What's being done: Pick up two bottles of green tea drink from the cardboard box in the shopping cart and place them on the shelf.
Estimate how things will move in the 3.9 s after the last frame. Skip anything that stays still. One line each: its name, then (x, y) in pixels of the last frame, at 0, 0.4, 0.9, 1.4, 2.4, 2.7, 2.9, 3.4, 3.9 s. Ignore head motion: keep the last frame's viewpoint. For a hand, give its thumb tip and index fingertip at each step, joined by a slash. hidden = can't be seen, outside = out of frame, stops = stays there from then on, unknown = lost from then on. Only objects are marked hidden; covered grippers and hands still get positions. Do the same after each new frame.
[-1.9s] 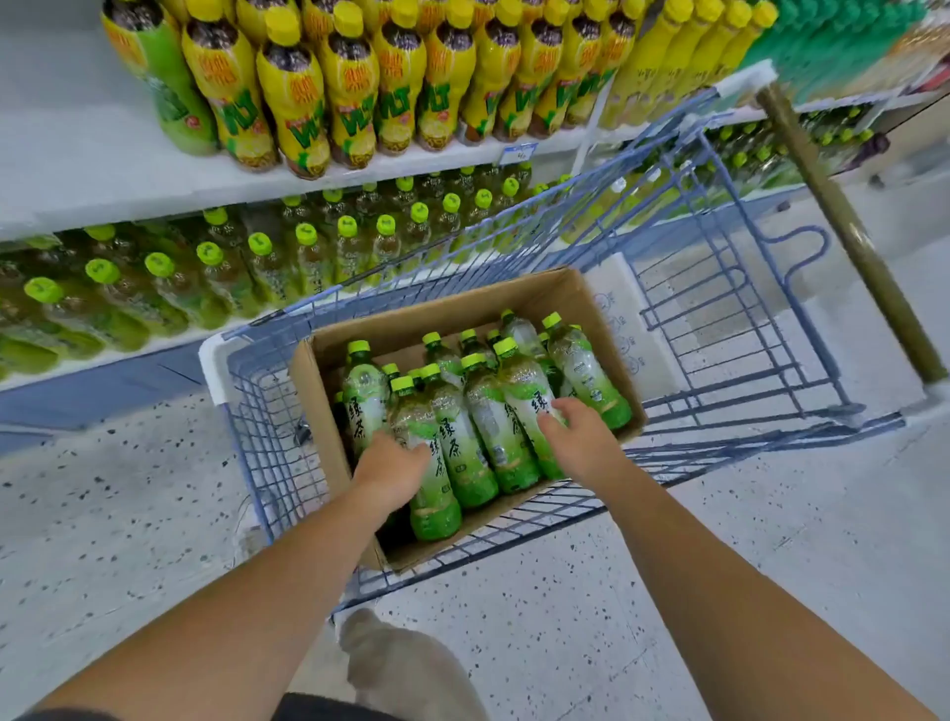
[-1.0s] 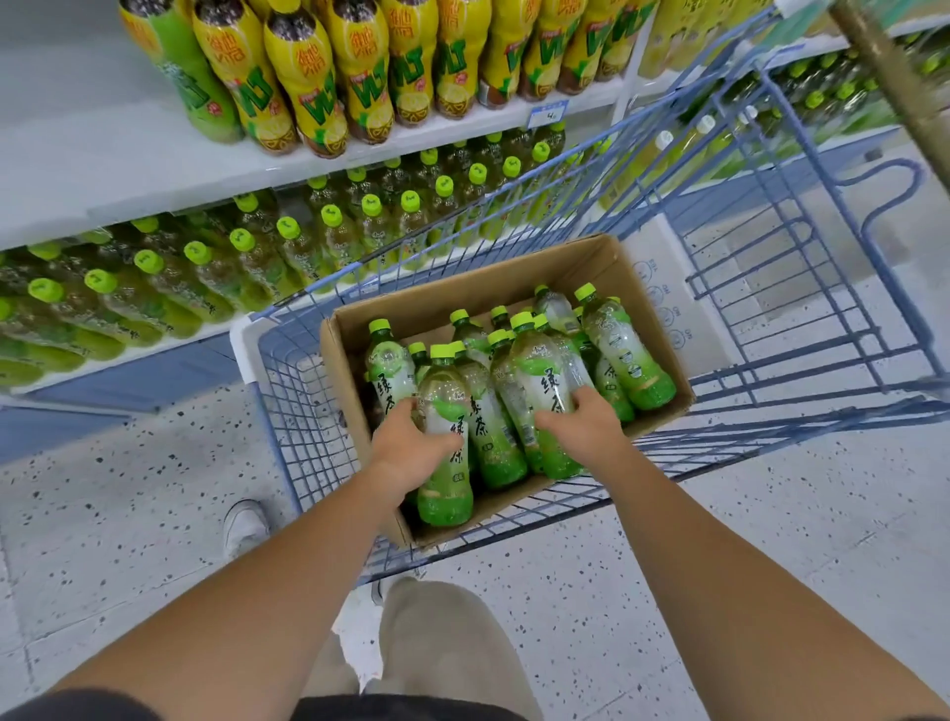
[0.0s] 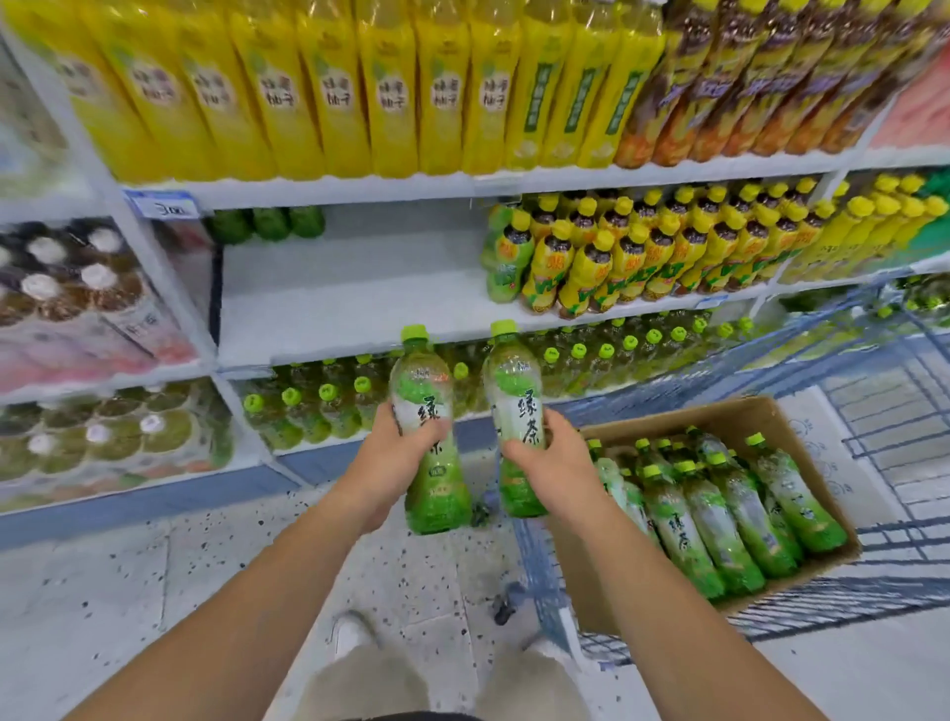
green tea bottle: (429, 431) (335, 336) (328, 291) (343, 265) (339, 204) (338, 190) (337, 189) stops
green tea bottle: (518, 419) (419, 329) (395, 280) (393, 263) (392, 209) (384, 193) (378, 186) stops
left hand: (439, 411)/(419, 393) (362, 328)/(343, 309) (349, 294)/(331, 270) (359, 275)/(339, 240) (354, 229)/(336, 217) (350, 215)/(327, 205) (348, 213)/(324, 201) (350, 214)/(328, 207) (350, 214)/(331, 210)
right hand: (497, 436)/(513, 410) (405, 354)/(420, 330) (384, 300)/(394, 281) (377, 282)/(394, 257) (381, 236)/(394, 220) (375, 222)/(388, 210) (370, 216)/(381, 202) stops

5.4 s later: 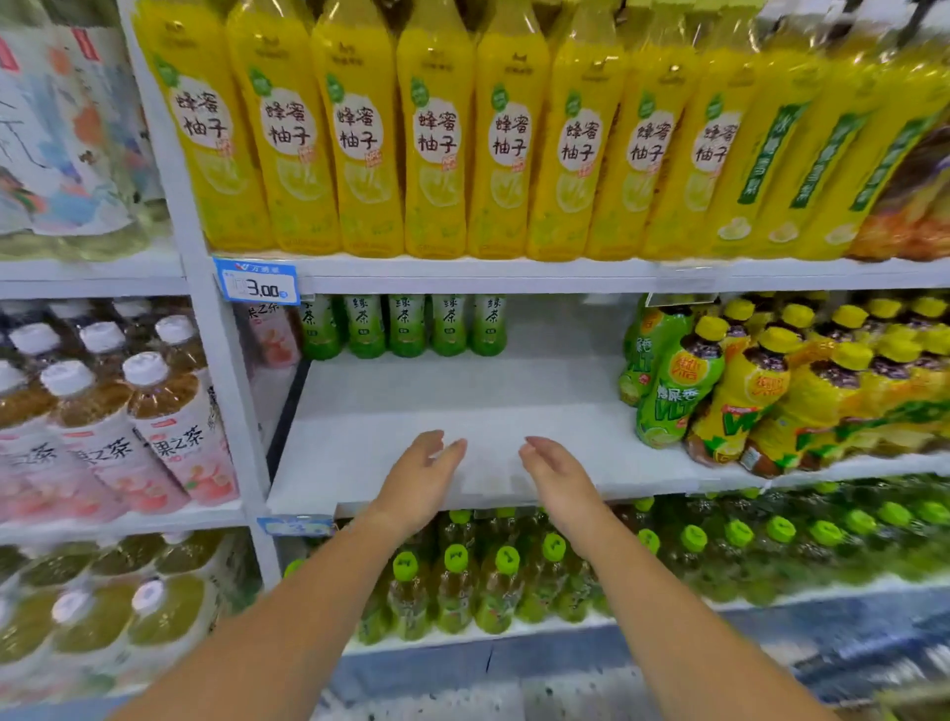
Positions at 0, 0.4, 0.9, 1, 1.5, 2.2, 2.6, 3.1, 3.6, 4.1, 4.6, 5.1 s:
green tea bottle: hidden outside outside outside outside outside outside outside outside outside outside (607, 602)
green tea bottle: hidden outside outside outside outside outside outside outside outside outside outside (795, 666)
left hand: (460, 440)/(445, 431) (447, 532)/(431, 522) outside outside outside outside outside outside outside outside outside (675, 641)/(611, 595)
right hand: (525, 449)/(524, 441) (589, 553)/(587, 536) outside outside unknown

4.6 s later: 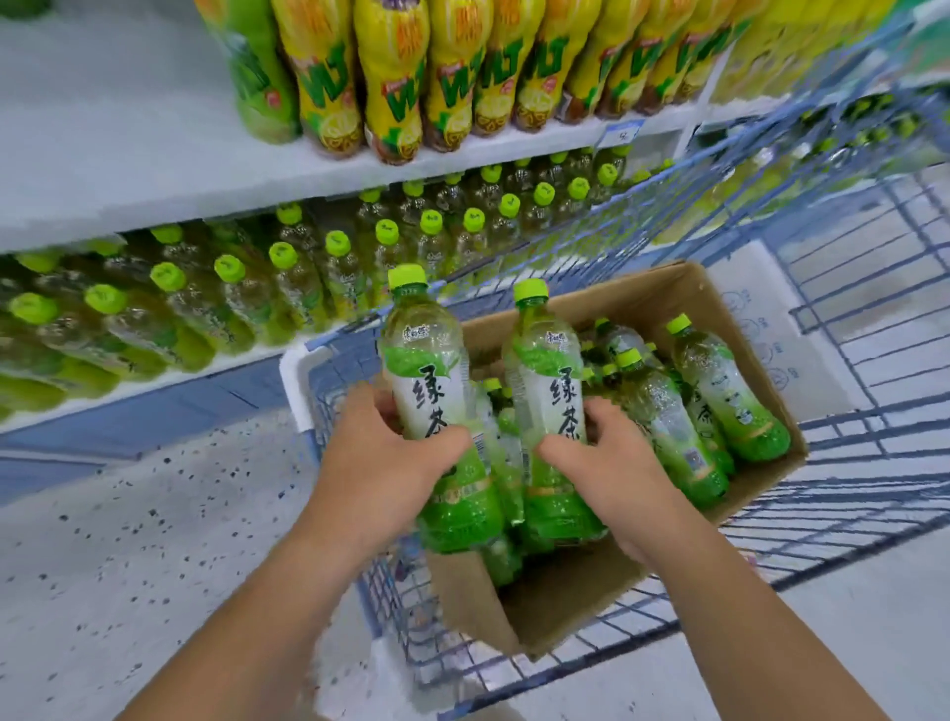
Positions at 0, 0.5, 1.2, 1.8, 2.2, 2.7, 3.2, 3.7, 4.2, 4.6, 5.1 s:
green tea bottle: (436, 410) (35, 301) outside outside outside outside outside outside outside outside outside
green tea bottle: (551, 413) (56, 308) outside outside outside outside outside outside outside outside outside
left hand: (456, 420)/(413, 397) outside outside (10, 71)/outside (35, 63)/outside (81, 5)/outside outside outside outside outside (7, 13)/outside
right hand: (531, 438)/(535, 418) (120, 353)/(167, 328) (26, 102)/(47, 75) (103, 83)/(120, 50) (97, 50)/(124, 15) (119, 1)/outside outside outside outside outside (125, 31)/(139, 22)

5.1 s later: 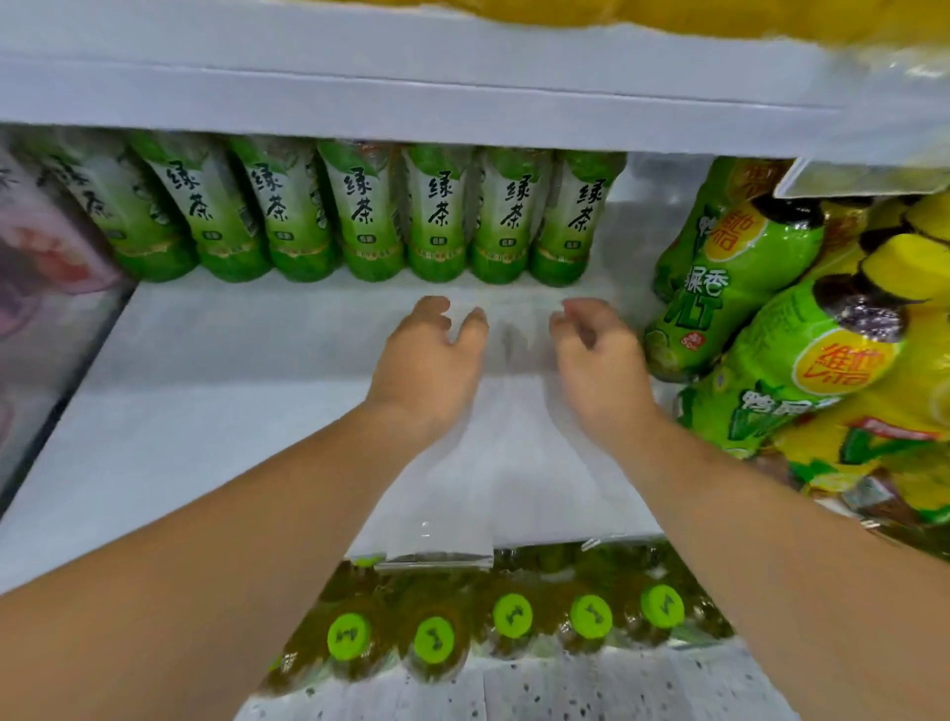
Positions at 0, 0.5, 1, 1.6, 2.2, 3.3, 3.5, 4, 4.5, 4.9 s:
left hand: (474, 304)/(443, 291) (452, 472)/(453, 468) unknown
right hand: (558, 316)/(562, 302) (591, 490)/(586, 481) unknown

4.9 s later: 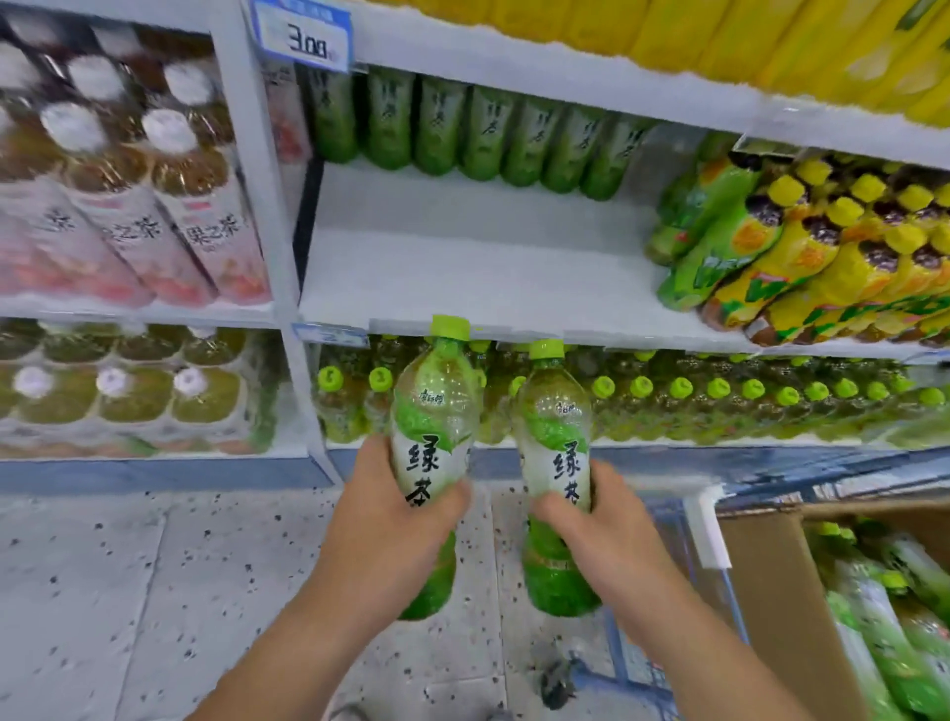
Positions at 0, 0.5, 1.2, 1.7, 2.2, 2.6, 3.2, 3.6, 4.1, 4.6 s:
green tea bottle: (430, 464) (387, 260) (353, 192) (350, 180) (338, 123) (337, 116) (336, 110) (337, 102) (334, 121) (337, 130)
green tea bottle: (557, 476) (487, 294) (442, 214) (439, 217) (410, 134) (399, 122) (396, 116) (393, 116) (390, 131) (391, 139)
left hand: (468, 471)/(435, 441) (417, 292)/(382, 260) (384, 209)/(357, 178) (379, 235)/(338, 192) (354, 186)/(323, 161) (357, 180)/(323, 160) (368, 178)/(341, 168) (362, 174)/(333, 166) (357, 189)/(342, 178) (361, 235)/(354, 225)
right hand: (531, 490)/(542, 468) (469, 317)/(480, 299) (416, 229)/(437, 200) (411, 260)/(427, 228) (387, 186)/(419, 166) (378, 179)/(405, 160) (381, 186)/(401, 156) (382, 185)/(402, 158) (396, 192)/(412, 183) (420, 247)/(425, 238)

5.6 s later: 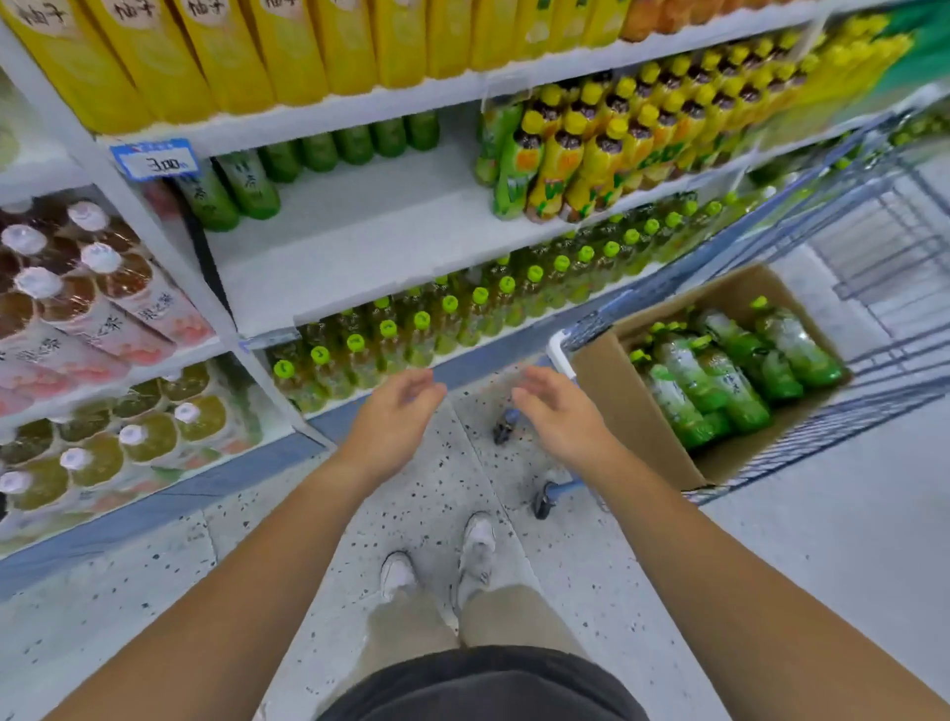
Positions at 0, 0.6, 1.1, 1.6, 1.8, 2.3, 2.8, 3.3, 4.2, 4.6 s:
green tea bottle: (672, 401) (672, 401) (672, 401) (673, 397) (667, 396) (681, 398) (687, 376) (532, 359) (330, 259) (311, 208)
green tea bottle: (730, 387) (730, 387) (730, 387) (730, 383) (726, 385) (743, 383) (747, 374) (605, 349) (397, 244) (376, 196)
left hand: (444, 380)/(440, 368) (682, 395)/(667, 389) (730, 367)/(697, 367) (706, 396)/(654, 390) (704, 408)/(642, 390) (715, 408)/(672, 392) (708, 393)/(689, 367) (563, 379)/(533, 346) (366, 280)/(328, 254) (347, 237)/(307, 208)
right hand: (522, 387)/(528, 368) (755, 420)/(752, 405) (779, 378)/(770, 371) (735, 390)/(735, 380) (726, 402)/(729, 390) (737, 394)/(737, 387) (734, 384)/(741, 374) (594, 365)/(590, 353) (393, 268)/(393, 246) (367, 235)/(371, 202)

